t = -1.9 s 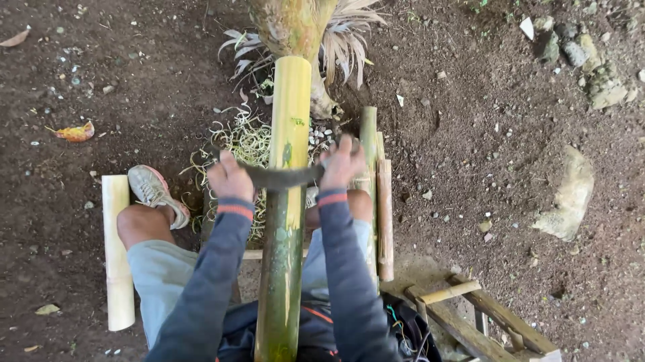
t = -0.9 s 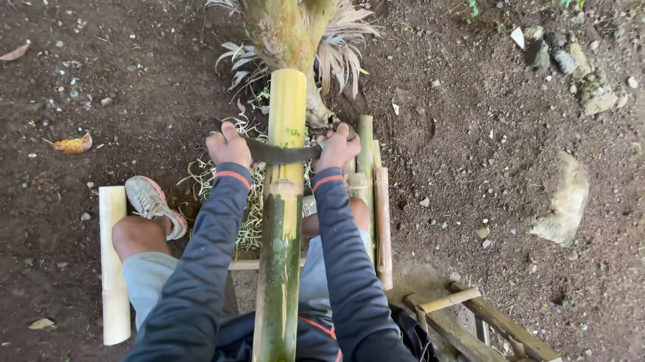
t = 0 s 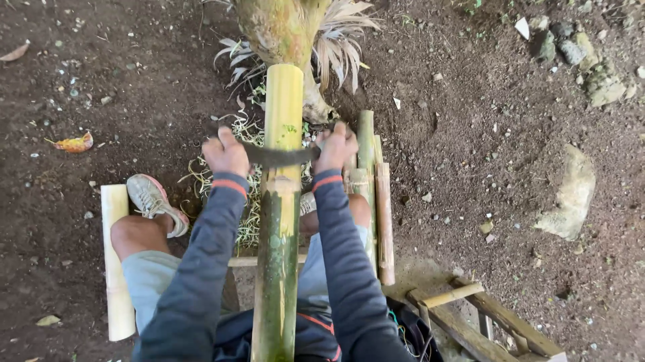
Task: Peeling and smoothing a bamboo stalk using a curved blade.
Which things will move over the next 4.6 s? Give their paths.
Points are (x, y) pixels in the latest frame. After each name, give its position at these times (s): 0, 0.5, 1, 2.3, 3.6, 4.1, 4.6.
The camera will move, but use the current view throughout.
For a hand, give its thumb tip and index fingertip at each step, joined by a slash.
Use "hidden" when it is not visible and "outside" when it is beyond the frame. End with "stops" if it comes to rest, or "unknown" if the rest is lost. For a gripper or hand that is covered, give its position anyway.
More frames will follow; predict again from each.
curved metal blade: (279, 158) (281, 161) (276, 204) (281, 220) (285, 220) (285, 210) (281, 209)
left hand: (223, 128)/(235, 145) (225, 125)/(236, 149) (219, 175)/(235, 196) (224, 192)/(239, 209) (221, 197)/(238, 218) (221, 182)/(233, 205) (218, 177)/(233, 197)
right hand: (340, 122)/(339, 126) (339, 130)/(334, 133) (343, 153)/(341, 157) (344, 173)/(341, 174) (344, 164)/(339, 166) (346, 160)/(340, 163) (347, 156)/(343, 159)

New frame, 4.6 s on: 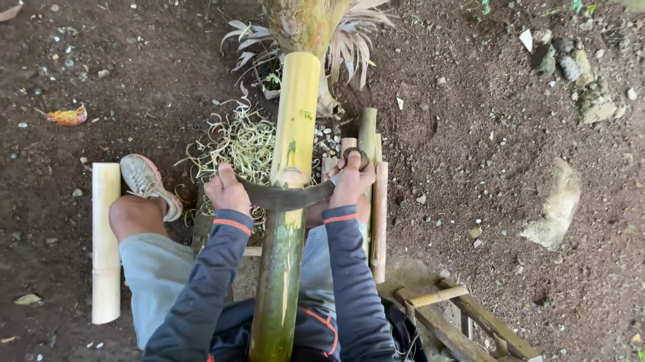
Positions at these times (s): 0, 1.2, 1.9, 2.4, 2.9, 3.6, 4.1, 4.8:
curved metal blade: (286, 199) (288, 173) (288, 147) (289, 130) (290, 183) (293, 180) (283, 239) (284, 202)
left hand: (224, 163)/(237, 184) (226, 132)/(234, 149) (230, 108)/(237, 125) (229, 99)/(236, 114) (229, 143)/(243, 163) (236, 142)/(245, 167) (224, 202)/(231, 227) (222, 169)/(230, 182)
right hand: (356, 150)/(351, 154) (354, 132)/(354, 135) (355, 111)/(355, 116) (352, 92)/(349, 97) (357, 144)/(353, 147) (361, 142)/(355, 143) (358, 187)/(354, 187) (352, 158)/(351, 158)

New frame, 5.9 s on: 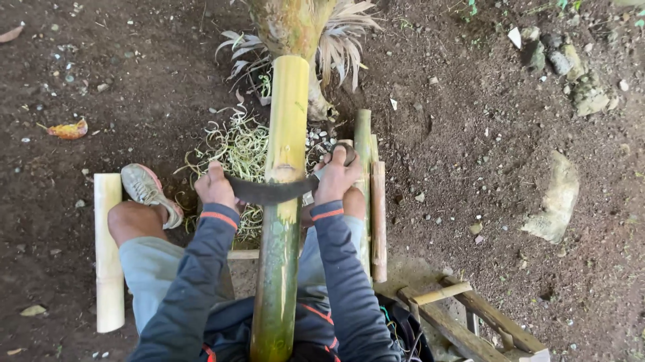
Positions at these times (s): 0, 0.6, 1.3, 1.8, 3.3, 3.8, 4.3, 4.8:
curved metal blade: (275, 193) (279, 176) (279, 147) (341, 131) (300, 222) (295, 255) (291, 225) (302, 195)
half-peeled green bamboo stalk: (282, 209) (282, 209) (282, 209) (282, 213) (297, 200) (287, 200) stops
left hand: (212, 161)/(223, 180) (219, 149)/(227, 162) (222, 127)/(224, 138) (287, 182)/(289, 182) (282, 208)/(277, 195) (296, 109)/(298, 104) (184, 167)/(183, 169) (236, 239)/(233, 234)
right hand: (339, 146)/(338, 148) (343, 129)/(344, 130) (338, 96)/(338, 99) (396, 149)/(392, 152) (359, 182)/(350, 182) (346, 183)/(339, 189) (352, 173)/(343, 175) (373, 173)/(363, 171)

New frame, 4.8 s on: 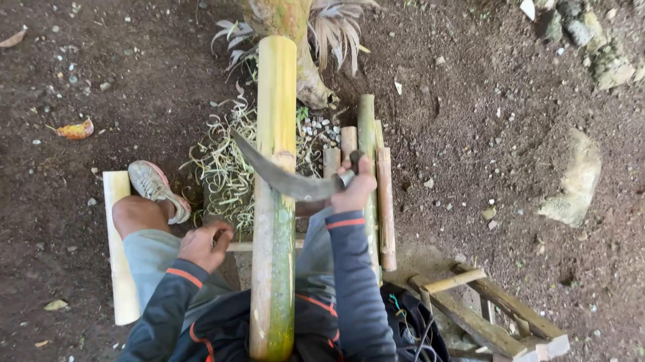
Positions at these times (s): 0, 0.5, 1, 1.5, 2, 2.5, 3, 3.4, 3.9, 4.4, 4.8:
curved metal blade: (294, 186) (272, 200) (273, 198) (271, 217) (269, 219) (269, 181) (271, 185) (272, 210) (272, 203) (274, 184) (272, 188)
left hand: (230, 232)/(228, 227) (231, 174)/(245, 194) (232, 171)/(242, 189) (229, 189)/(240, 210) (215, 194)/(228, 222) (214, 149)/(225, 177) (209, 154)/(225, 179) (214, 182)/(226, 208) (216, 174)/(229, 197) (216, 152)/(230, 176) (214, 150)/(231, 173)
right hand: (365, 161)/(355, 159) (342, 160)/(330, 161) (345, 158)/(338, 150) (340, 176)/(333, 174) (334, 172)/(329, 175) (336, 142)/(331, 144) (333, 143)/(329, 144) (336, 159)/(332, 166) (337, 152)/(332, 156) (337, 140)/(334, 139) (334, 145)/(329, 148)

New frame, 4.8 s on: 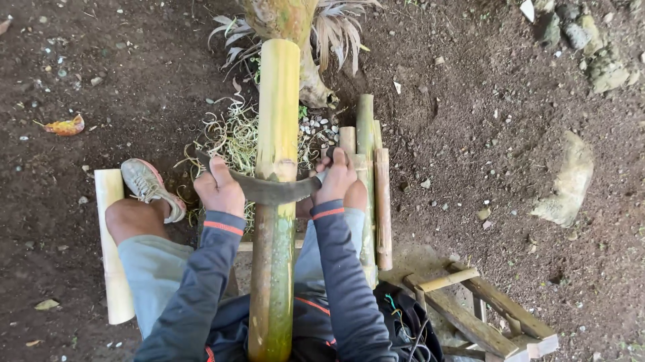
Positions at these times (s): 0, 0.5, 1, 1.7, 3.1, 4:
curved metal blade: (274, 192) (272, 186) (276, 170) (277, 191) (278, 173) (275, 175)
left hand: (215, 153)/(233, 176) (214, 150)/(224, 168) (219, 132)/(230, 155) (224, 155)/(236, 178) (220, 139)/(232, 165) (216, 145)/(228, 168)
right hand: (338, 149)/(333, 152) (339, 144)/(338, 140) (337, 132)/(332, 139) (339, 149)/(334, 155) (341, 131)/(337, 136) (342, 129)/(338, 135)

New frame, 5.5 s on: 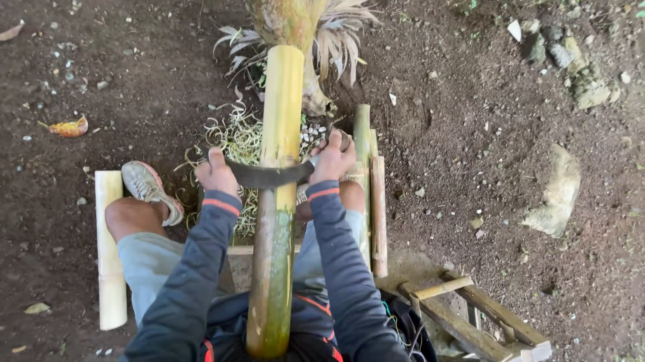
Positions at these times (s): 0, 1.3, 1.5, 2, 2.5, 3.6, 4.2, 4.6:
curved metal blade: (271, 177) (265, 225) (265, 198) (266, 199) (271, 177) (269, 200) (271, 199) (270, 191)
left hand: (214, 156)/(222, 180) (214, 195)/(224, 210) (212, 174)/(219, 186) (214, 171)/(219, 189) (218, 149)/(226, 162) (217, 173)/(224, 191) (217, 171)/(230, 196) (217, 168)/(230, 190)
right hand: (333, 136)/(332, 140) (330, 171)/(331, 171) (328, 148)/(328, 150) (332, 155)/(330, 156) (336, 142)/(336, 146) (336, 150)/(336, 150) (334, 151)/(332, 157) (334, 142)/(332, 146)

